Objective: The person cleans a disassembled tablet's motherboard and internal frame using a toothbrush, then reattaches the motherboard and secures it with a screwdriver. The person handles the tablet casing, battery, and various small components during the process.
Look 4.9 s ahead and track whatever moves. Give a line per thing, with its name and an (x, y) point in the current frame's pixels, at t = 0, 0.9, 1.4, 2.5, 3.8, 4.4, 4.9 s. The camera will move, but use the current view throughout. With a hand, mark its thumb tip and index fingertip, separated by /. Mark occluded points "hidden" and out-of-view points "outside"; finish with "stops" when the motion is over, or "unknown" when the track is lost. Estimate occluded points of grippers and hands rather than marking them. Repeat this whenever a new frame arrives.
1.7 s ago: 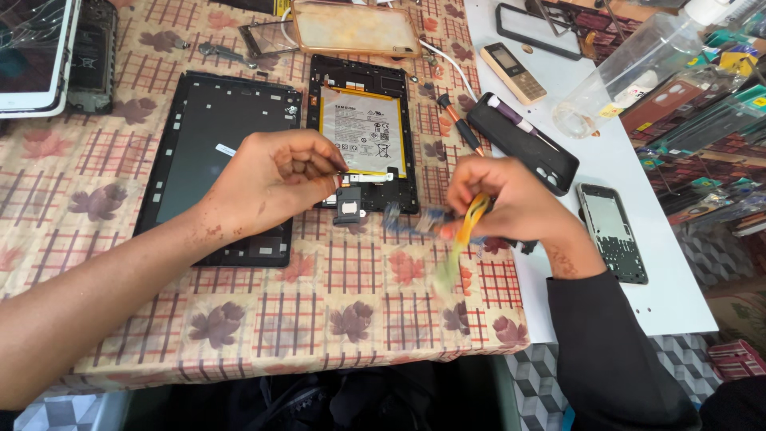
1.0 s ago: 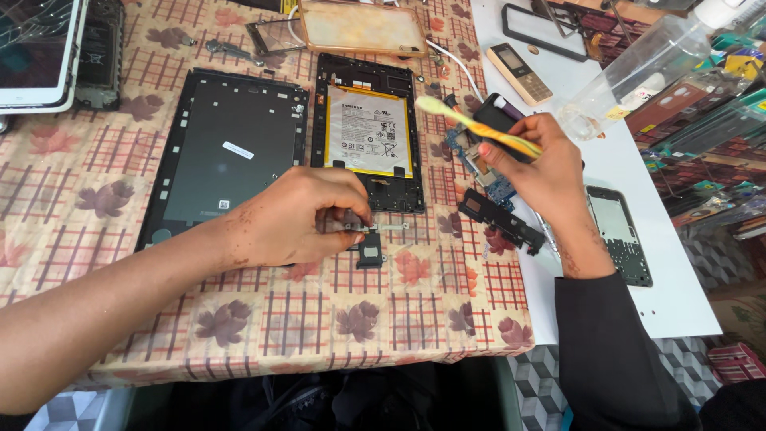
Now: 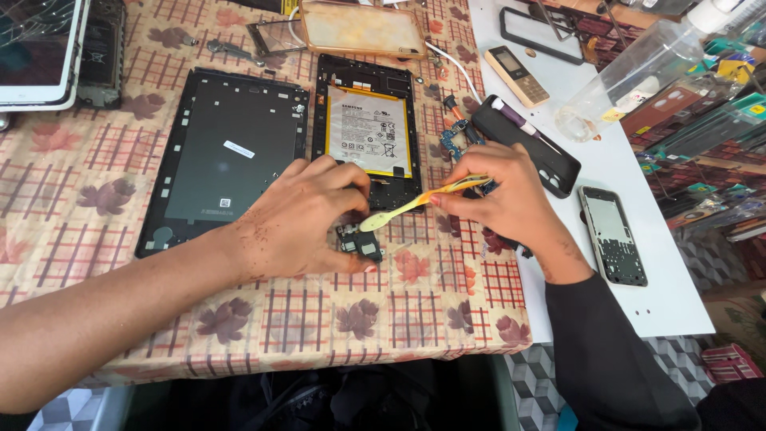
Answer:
yellow toothbrush: (431, 195) (423, 201) (406, 213) (440, 215) (445, 167) (443, 205) (423, 213)
small speaker module with metal bracket: (361, 243) (365, 244) (367, 245) (369, 241) (367, 238) (364, 255) (361, 259)
left hand: (362, 274)/(359, 218) (361, 273)/(367, 224) (351, 274)/(363, 223) (349, 239)/(363, 229) (354, 251)/(353, 215) (343, 292)/(360, 231) (340, 287)/(359, 237)
right hand: (435, 204)/(455, 187) (428, 211)/(445, 194) (418, 221)/(431, 203) (451, 220)/(455, 203) (458, 174)/(464, 161) (455, 208)/(453, 194) (433, 221)/(434, 201)

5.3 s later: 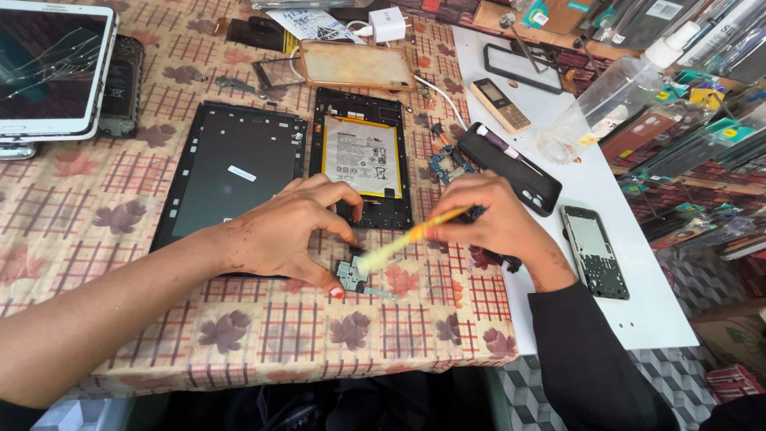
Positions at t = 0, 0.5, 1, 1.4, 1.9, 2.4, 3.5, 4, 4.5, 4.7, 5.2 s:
yellow toothbrush: (421, 230) (461, 205) (479, 186) (481, 181) (481, 195) (506, 148) (471, 141) (464, 143) (455, 151) (448, 168) (477, 192)
small speaker module with metal bracket: (353, 275) (349, 254) (329, 234) (331, 247) (333, 312) (327, 245) (385, 278) stops
open tablet frame with battery: (360, 157) (360, 157) (360, 157) (361, 156) (371, 218) (371, 244) stops
left hand: (332, 301)/(352, 251) (345, 248)/(359, 234) (313, 252)/(369, 207) (309, 256)/(366, 225) (325, 319)/(329, 324) (337, 270)/(369, 241) (347, 249)/(368, 188) (348, 252)/(372, 184) (348, 249)/(364, 229) (348, 250)/(364, 228) (355, 275)/(369, 222)
right hand: (429, 237)/(430, 219) (451, 219)/(451, 204) (457, 190)/(461, 194) (459, 187)/(462, 192) (457, 199)/(465, 194) (494, 168)/(489, 182) (476, 161)/(463, 179) (468, 166)/(459, 181) (462, 171)/(457, 179) (461, 180)/(465, 168) (491, 193)/(503, 188)

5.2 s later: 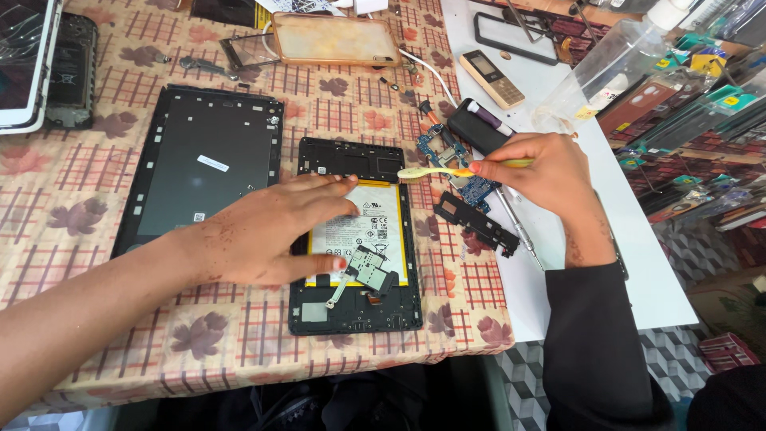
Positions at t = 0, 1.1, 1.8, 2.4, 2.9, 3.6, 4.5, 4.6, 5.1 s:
yellow toothbrush: (464, 171) (458, 159) (436, 172) (448, 161) (442, 168) (414, 162) (429, 149) (411, 145) (423, 136)
left hand: (339, 265)/(351, 208) (335, 297)/(356, 208) stops
right hand: (479, 171)/(492, 166) (467, 166)/(480, 159) (444, 173)/(453, 163) (456, 166)/(469, 159) (453, 175)/(466, 166) (438, 169)/(433, 155) (439, 150)/(445, 140) (421, 146)/(427, 138) (433, 139)/(438, 125)

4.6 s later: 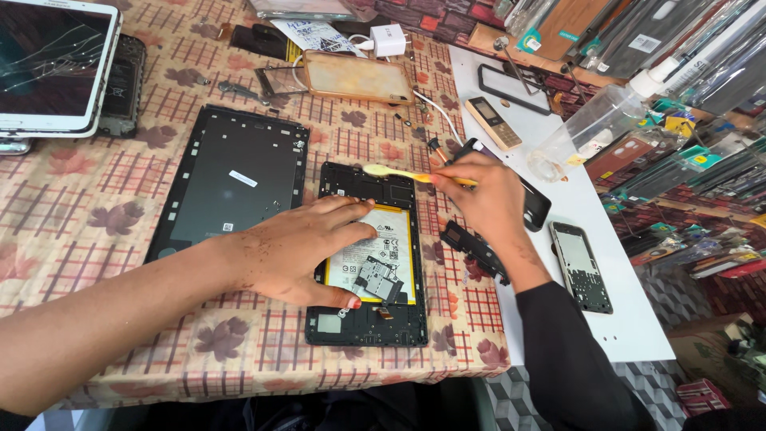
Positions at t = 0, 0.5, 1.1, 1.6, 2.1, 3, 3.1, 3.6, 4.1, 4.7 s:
yellow toothbrush: (424, 177) (436, 171) (385, 169) (386, 173) (388, 187) (380, 186) (387, 186) (432, 189) (391, 168) (404, 189)
right hand: (433, 179)/(439, 173) (444, 174)/(449, 162) (394, 171)/(398, 163) (395, 175)/(398, 168) (398, 190)/(396, 179) (390, 190)/(392, 181) (396, 189)/(397, 178) (444, 191)/(441, 179) (398, 174)/(400, 168) (408, 188)/(407, 176)

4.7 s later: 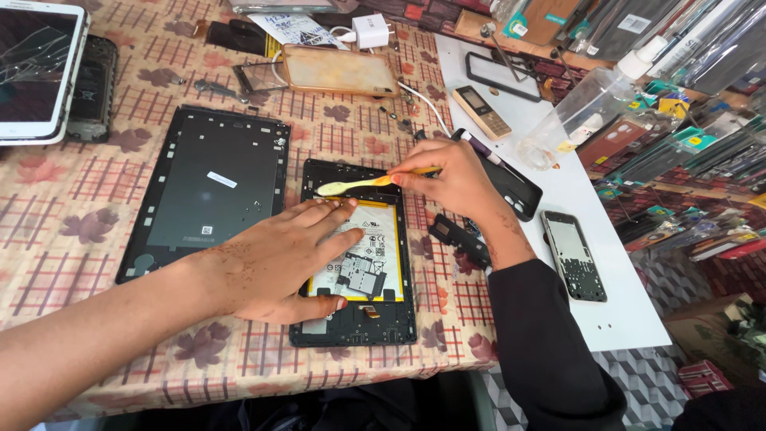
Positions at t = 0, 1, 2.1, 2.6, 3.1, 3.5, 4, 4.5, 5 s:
yellow toothbrush: (383, 181) (399, 184) (450, 172) (484, 153) (492, 163) stops
blue motherboard: (479, 204) (479, 204) (479, 204) (479, 204) (461, 194) (460, 185) (463, 177) (377, 167) (347, 183)
left hand: (337, 304)/(358, 228) (336, 302)/(359, 227) (344, 276)/(348, 226) (336, 243)/(337, 224) (334, 300)/(360, 265) (339, 301)/(358, 264) (345, 305)/(356, 265) (312, 200)/(319, 169) (306, 206)/(326, 149)
right hand: (392, 180)/(391, 168) (408, 184)/(402, 172) (463, 168)/(462, 158) (494, 160)/(501, 157) (453, 189)/(470, 182) (463, 165)/(464, 164) (470, 157)/(469, 159) (391, 148)/(399, 141) (378, 155)/(372, 147)

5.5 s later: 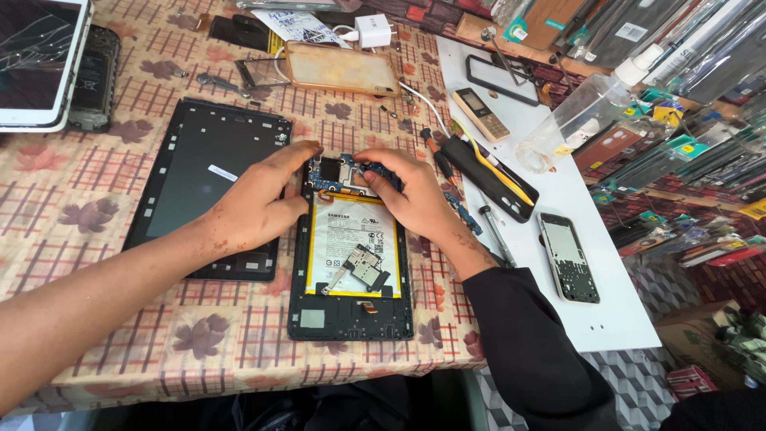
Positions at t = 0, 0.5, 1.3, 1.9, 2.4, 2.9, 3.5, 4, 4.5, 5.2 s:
small speaker module with metal bracket: (365, 267) (365, 267) (365, 267) (365, 267) (365, 267) (365, 267) (365, 267) (365, 267) (365, 267) (368, 249)
left hand: (296, 202)/(312, 148) (290, 189)/(311, 163) (291, 206)/(323, 181) (288, 210)/(319, 183) (303, 211)/(338, 190) (299, 214)/(335, 189) (294, 207)/(338, 186) (317, 203)/(339, 184) (317, 213)/(345, 186) (312, 198)/(325, 175)
right hand: (365, 176)/(359, 159) (373, 174)/(364, 157) (388, 184)/(372, 182) (379, 195)/(360, 188) (377, 195)/(359, 190) (376, 194)/(358, 186) (376, 196)/(358, 194) (378, 195)/(362, 190) (377, 197)/(361, 189) (368, 270)/(357, 240)

